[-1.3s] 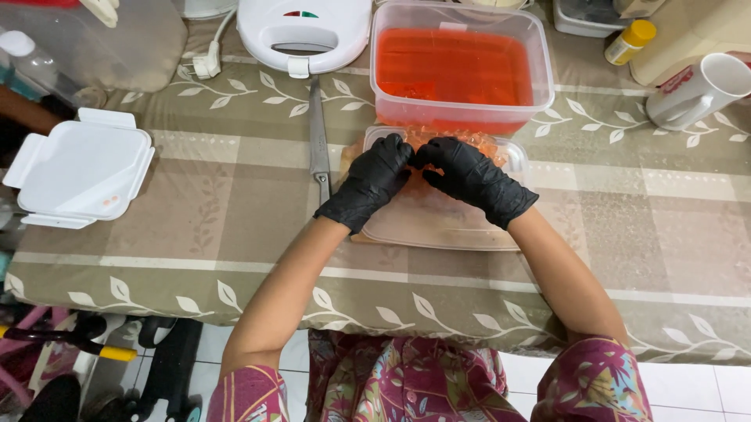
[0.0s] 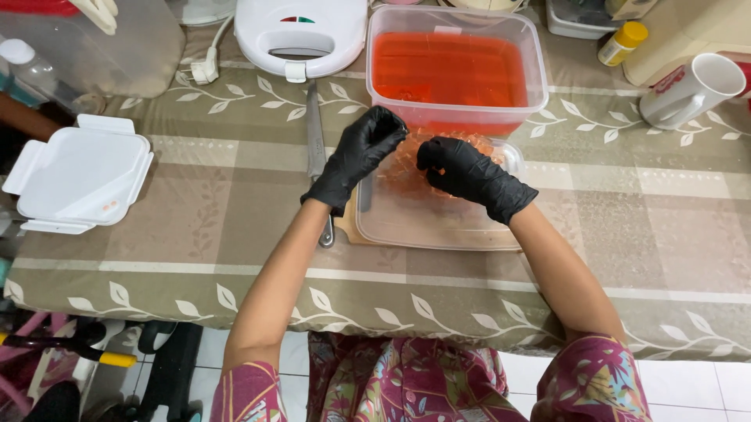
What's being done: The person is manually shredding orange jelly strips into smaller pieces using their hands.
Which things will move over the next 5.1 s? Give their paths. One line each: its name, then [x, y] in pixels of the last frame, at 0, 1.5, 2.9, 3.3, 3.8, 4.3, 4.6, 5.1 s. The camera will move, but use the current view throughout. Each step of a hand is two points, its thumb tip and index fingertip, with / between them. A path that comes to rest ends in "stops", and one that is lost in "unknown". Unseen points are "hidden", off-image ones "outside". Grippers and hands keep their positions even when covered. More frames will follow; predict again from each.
left hand: [407, 133]/[401, 122] [383, 179]/[390, 165] [409, 174]/[407, 162] [404, 159]/[403, 145] [398, 82]/[399, 76] [393, 70]/[400, 60] [394, 121]/[397, 105] [389, 197]/[392, 174]
right hand: [423, 176]/[419, 165] [426, 81]/[420, 72] [414, 182]/[413, 170] [414, 180]/[412, 169] [429, 175]/[413, 168] [425, 173]/[414, 168] [418, 179]/[420, 172] [417, 180]/[418, 170]

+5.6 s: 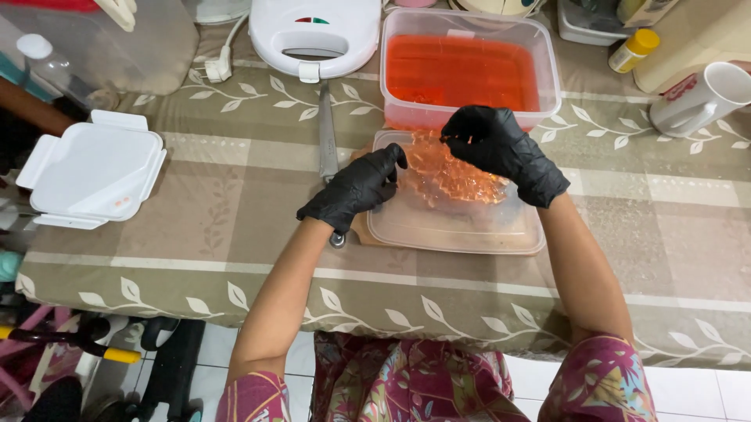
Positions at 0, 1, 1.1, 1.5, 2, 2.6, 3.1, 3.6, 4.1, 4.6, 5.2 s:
left hand: [405, 185]/[405, 169] [404, 112]/[406, 104] [408, 99]/[411, 90] [417, 85]/[418, 79] [407, 139]/[412, 122] [405, 191]/[409, 171] [406, 185]/[412, 168] [409, 180]/[409, 160] [408, 168]/[411, 147] [409, 99]/[412, 90] [402, 135]/[405, 126]
right hand: [447, 143]/[446, 131] [434, 186]/[426, 182] [429, 197]/[421, 191] [437, 203]/[425, 198] [438, 195]/[433, 188] [435, 98]/[428, 81] [431, 163]/[425, 151] [421, 192]/[419, 180] [427, 186]/[420, 178] [462, 138]/[464, 132] [455, 90]/[454, 76]

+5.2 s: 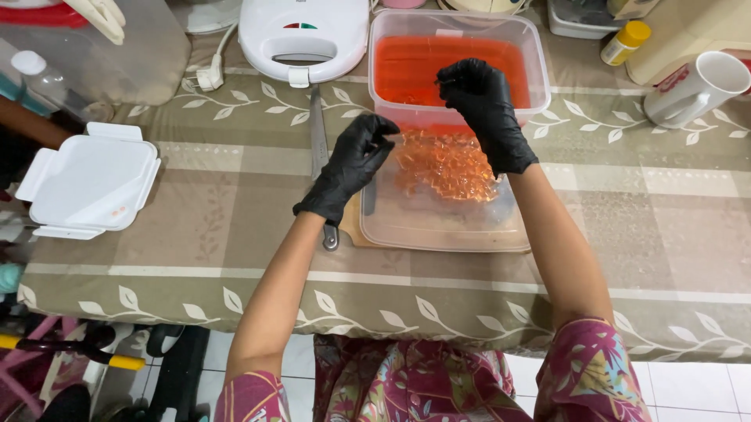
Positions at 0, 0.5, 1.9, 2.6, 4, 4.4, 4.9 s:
left hand: [392, 138]/[394, 130] [401, 195]/[403, 173] [400, 169]/[401, 157] [388, 146]/[394, 137] [441, 162]/[450, 144] [443, 162]/[451, 146] [442, 144]/[448, 130]
right hand: [443, 92]/[440, 79] [419, 165]/[414, 150] [443, 135]/[442, 120] [453, 129]/[450, 114] [467, 170]/[465, 157] [470, 171]/[469, 158] [479, 146]/[475, 135]

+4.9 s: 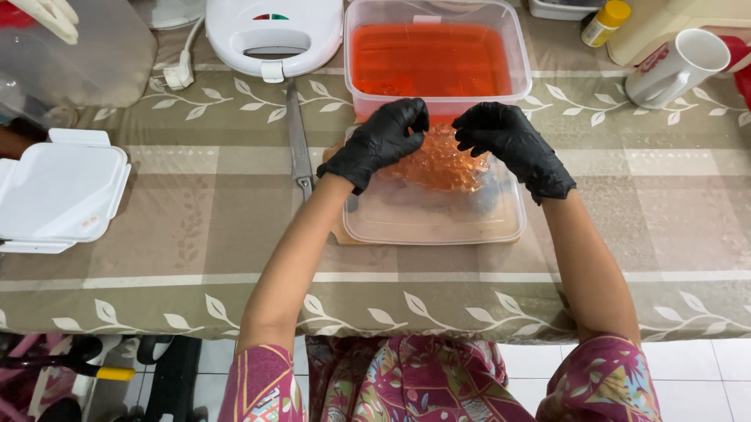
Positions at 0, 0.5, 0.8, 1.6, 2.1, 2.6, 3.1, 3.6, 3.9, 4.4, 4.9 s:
left hand: [424, 135]/[429, 121] [379, 83]/[378, 81] [369, 74]/[375, 70] [375, 153]/[381, 133] [379, 147]/[384, 129] [366, 148]/[383, 136] [369, 128]/[385, 118] [365, 89]/[381, 73] [373, 85]/[385, 74] [379, 153]/[395, 119] [393, 151]/[401, 130]
right hand: [460, 136]/[456, 125] [435, 103]/[429, 96] [408, 77]/[404, 71] [434, 147]/[422, 136] [432, 145]/[426, 136] [422, 100]/[422, 90] [418, 84]/[408, 75] [441, 142]/[421, 135] [427, 150]/[416, 137] [428, 153]/[422, 145] [421, 153]/[422, 146]

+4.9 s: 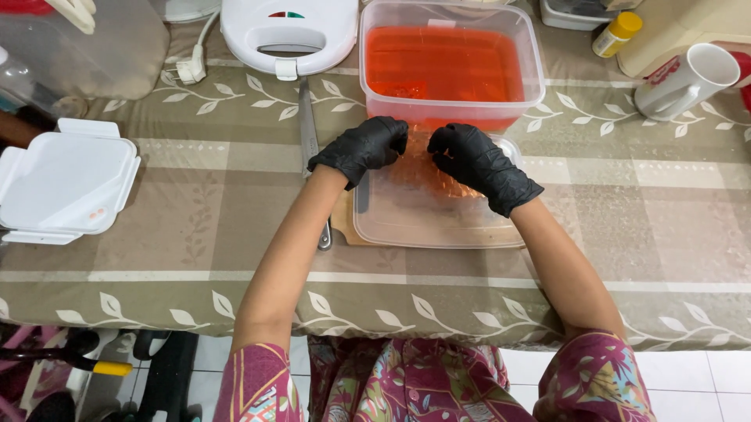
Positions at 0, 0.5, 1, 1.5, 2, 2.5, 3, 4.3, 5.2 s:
left hand: [403, 153]/[411, 133] [409, 135]/[418, 115] [384, 74]/[386, 69] [383, 76]/[386, 71] [388, 88]/[395, 78] [402, 142]/[413, 111] [405, 149]/[409, 133] [395, 93]/[389, 91] [387, 81]/[384, 78]
right hand: [433, 156]/[433, 149] [436, 143]/[434, 133] [445, 124]/[437, 121] [425, 76]/[426, 68] [415, 77]/[409, 70] [419, 146]/[413, 135] [423, 152]/[422, 147] [434, 84]/[424, 76] [434, 107]/[426, 100]

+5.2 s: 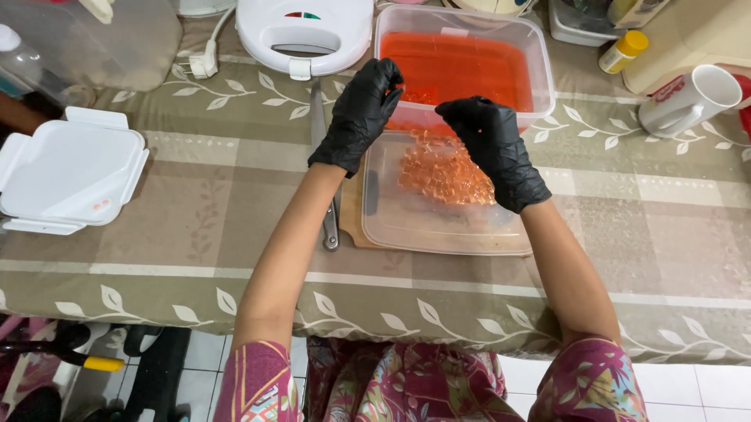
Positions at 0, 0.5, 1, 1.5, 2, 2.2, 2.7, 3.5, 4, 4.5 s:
left hand: [401, 87]/[399, 85] [411, 144]/[415, 119] [413, 133]/[411, 117] [410, 135]/[416, 121] [413, 163]/[413, 147] [414, 164]/[413, 150] [416, 156]/[414, 141] [425, 140]/[427, 125] [403, 106]/[409, 90] [374, 90]/[392, 69]
right hand: [447, 116]/[440, 108] [444, 145]/[432, 130] [443, 146]/[435, 130] [453, 141]/[439, 132] [438, 160]/[433, 146] [434, 158]/[429, 148] [438, 155]/[436, 144] [466, 122]/[461, 101] [443, 84]/[437, 75] [452, 133]/[446, 122]

